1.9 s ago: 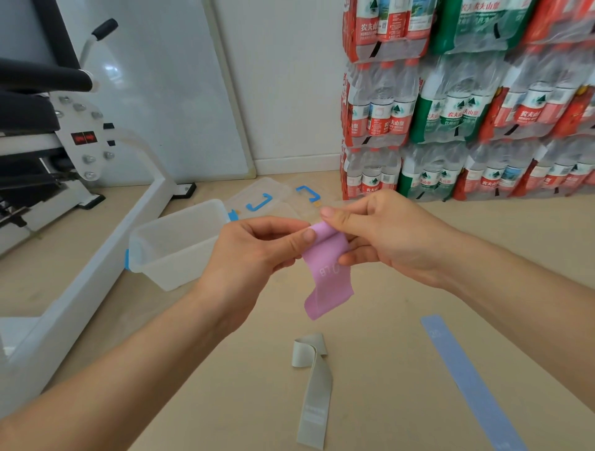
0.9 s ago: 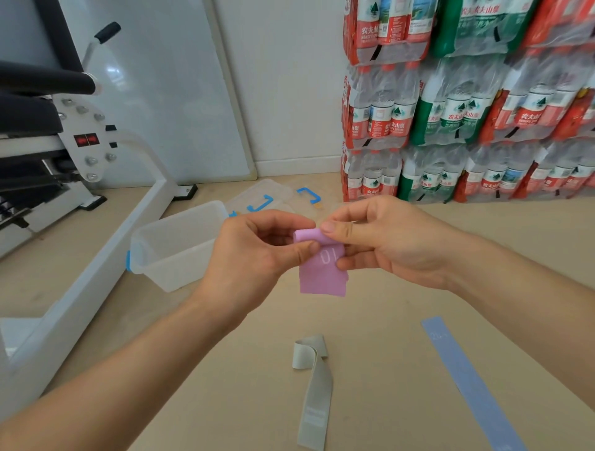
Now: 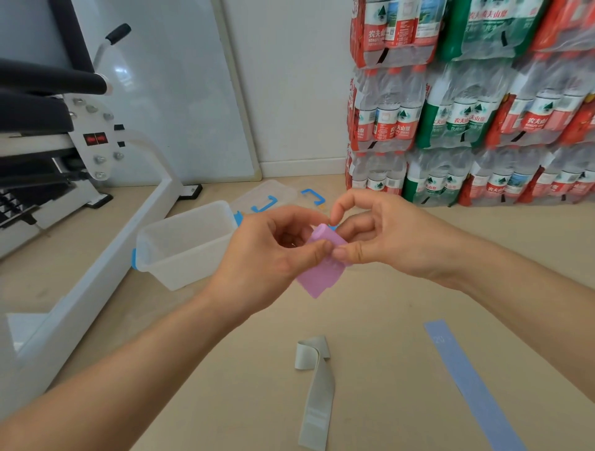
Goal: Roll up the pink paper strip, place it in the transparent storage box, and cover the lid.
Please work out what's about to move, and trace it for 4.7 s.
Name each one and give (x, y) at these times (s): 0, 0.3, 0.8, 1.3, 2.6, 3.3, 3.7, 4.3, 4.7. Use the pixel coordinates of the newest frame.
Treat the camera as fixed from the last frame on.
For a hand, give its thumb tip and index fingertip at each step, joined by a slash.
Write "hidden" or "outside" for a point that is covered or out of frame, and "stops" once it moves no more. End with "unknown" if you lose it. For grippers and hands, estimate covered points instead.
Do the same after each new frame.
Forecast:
pink strip: (323, 262) (318, 256) (325, 240) (317, 243) (334, 247) (336, 261) (326, 250) (328, 259) (325, 266)
left hand: (335, 244)/(334, 225) (323, 243)/(317, 223) (363, 277)/(345, 206) (345, 264)/(333, 223) (319, 233)/(315, 234) (333, 248)/(325, 234) (309, 231)/(323, 223) (313, 243)/(317, 235) (319, 259)/(305, 242)
right hand: (331, 258)/(329, 230) (333, 245)/(312, 210) (320, 238)/(313, 214) (316, 242)/(311, 209) (328, 235)/(326, 226) (325, 246)/(335, 220) (338, 269)/(338, 243) (335, 266)/(351, 254) (333, 278)/(341, 249)

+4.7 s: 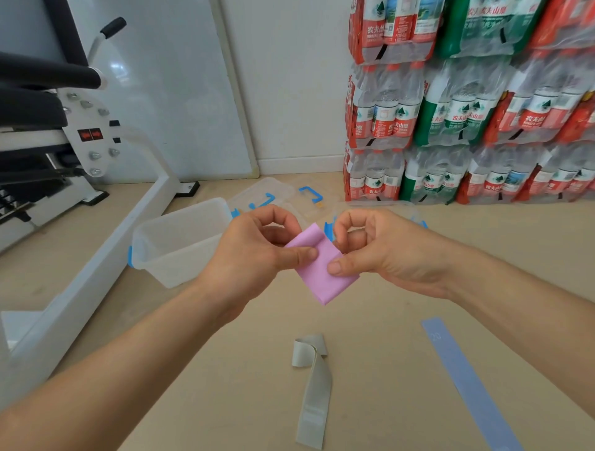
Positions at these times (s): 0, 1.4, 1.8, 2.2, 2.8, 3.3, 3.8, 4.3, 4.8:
pink strip: (322, 263) (324, 265) (324, 262) (326, 261) (326, 251) (325, 247) (318, 231) (315, 235) (308, 239)
left hand: (316, 256)/(302, 239) (324, 247)/(314, 239) (327, 248)/(315, 237) (321, 251)/(315, 239) (321, 246)/(315, 242) (322, 241)/(320, 243) (323, 248)/(312, 230) (327, 258)/(307, 235) (312, 253)/(307, 233)
right hand: (330, 275)/(339, 246) (323, 243)/(315, 241) (322, 242)/(314, 238) (321, 239)/(314, 236) (327, 245)/(322, 230) (327, 238)/(327, 231) (322, 244)/(319, 225) (323, 251)/(321, 220) (320, 242)/(319, 226)

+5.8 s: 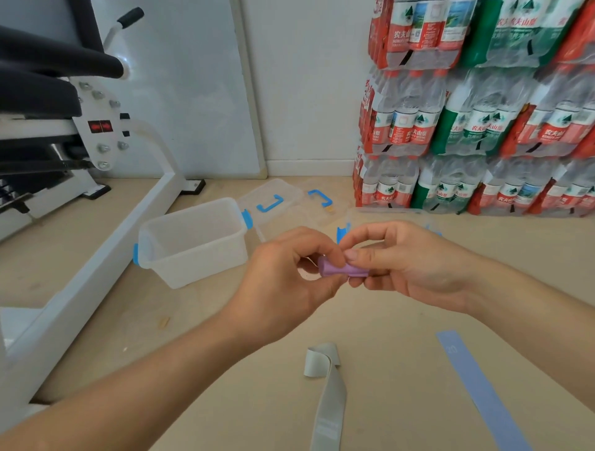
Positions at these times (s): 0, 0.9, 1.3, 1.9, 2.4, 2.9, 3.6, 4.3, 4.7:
pink strip: (342, 268) (339, 225) (355, 221) (308, 221) (251, 247) (323, 195) (336, 199) (350, 188) (400, 177)
clear lid with blue handle: (319, 200) (319, 200) (319, 200) (319, 200) (319, 200) (319, 200) (321, 193) (317, 196) (366, 195)
left hand: (347, 275)/(345, 265) (343, 246)/(326, 240) (317, 251)/(327, 248) (257, 264)/(262, 247) (225, 266)/(235, 244) (310, 204)/(310, 204) (304, 188)/(291, 183) (278, 211)/(278, 203) (270, 221)/(273, 217)
right hand: (343, 258)/(335, 253) (333, 228)/(329, 229) (354, 223)/(350, 227) (308, 224)/(309, 226) (250, 250)/(250, 253) (321, 195)/(320, 197) (336, 198)/(331, 203) (350, 187)/(347, 187) (398, 175)/(395, 176)

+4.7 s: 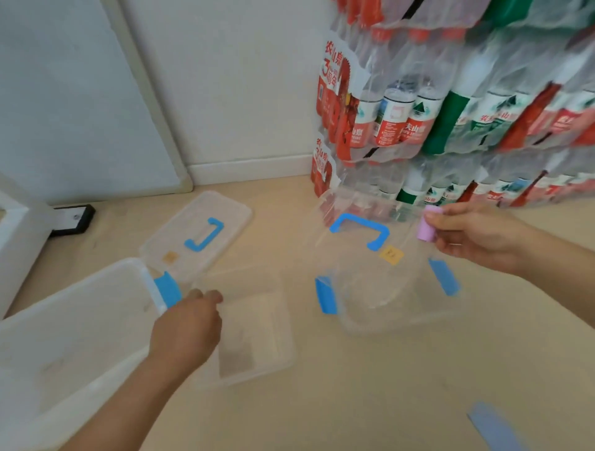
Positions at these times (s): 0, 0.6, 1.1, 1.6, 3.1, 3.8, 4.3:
pink strip: (429, 224) (533, 209) (466, 271) (410, 262) (340, 276) stops
clear lid with blue handle: (361, 237) (421, 225) (385, 261) (319, 244) (308, 244) (385, 272) (390, 273)
left hand: (214, 305)/(218, 290) (350, 215)/(353, 215) (333, 292)/(345, 291) (292, 282)/(295, 276) (291, 291)/(285, 281) (340, 295)/(326, 298) (343, 289)/(334, 291)
right hand: (423, 218)/(418, 219) (542, 202)/(514, 205) (457, 266)/(461, 278) (407, 264)/(407, 262) (379, 244)/(371, 245) (456, 270)/(469, 291) (455, 279)/(453, 286)

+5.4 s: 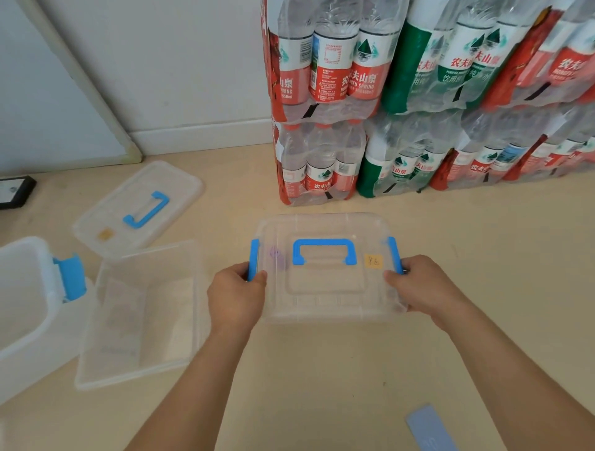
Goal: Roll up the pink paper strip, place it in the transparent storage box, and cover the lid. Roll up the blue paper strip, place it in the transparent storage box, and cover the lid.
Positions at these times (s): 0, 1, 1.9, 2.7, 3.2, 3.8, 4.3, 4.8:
blue strip: (430, 430) (430, 430) (430, 430) outside (404, 270) (136, 373) outside outside
clear lid with blue handle: (324, 262) (364, 208) (405, 235) (405, 235) (405, 235) (405, 235) hidden hidden
clear box with blue latches: (325, 282) (362, 230) (407, 265) (407, 265) (407, 265) (407, 265) hidden hidden
left hand: (260, 270)/(264, 268) (322, 248)/(295, 225) (292, 353)/(310, 355) (419, 440)/(402, 410) (385, 342)/(382, 337) (13, 228)/(44, 267) outside (24, 323)/outside
right hand: (389, 272)/(385, 280) (393, 248)/(429, 220) (388, 370)/(379, 344) (412, 439)/outside (422, 202)/(399, 194) (122, 330)/(100, 269) (101, 292)/(77, 281) (103, 315)/(52, 314)

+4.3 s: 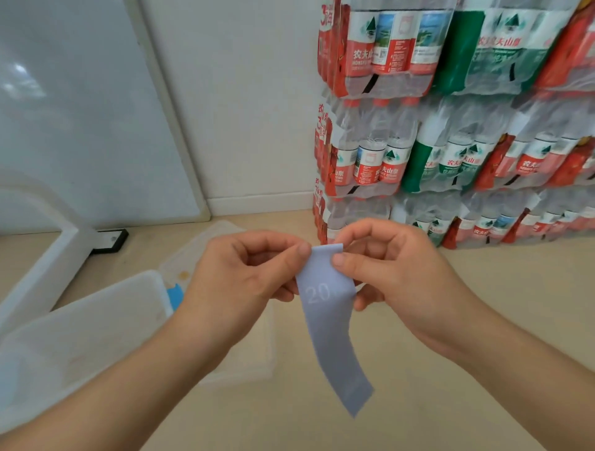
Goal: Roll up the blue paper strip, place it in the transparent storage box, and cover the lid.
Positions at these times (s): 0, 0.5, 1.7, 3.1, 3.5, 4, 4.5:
blue strip: (330, 325) (324, 326) (330, 330) (305, 335) (319, 315) (314, 334) (325, 309)
left hand: (308, 249)/(316, 256) (309, 267)/(319, 264) (311, 276)/(317, 281) (310, 277)/(317, 265) (310, 269)/(319, 269) (307, 268)/(313, 264) (311, 281)/(316, 258)
right hand: (331, 259)/(332, 252) (329, 269)/(326, 261) (328, 275)/(324, 270) (324, 266)/(316, 263) (323, 273)/(318, 264) (323, 257)/(309, 264) (327, 267)/(317, 254)

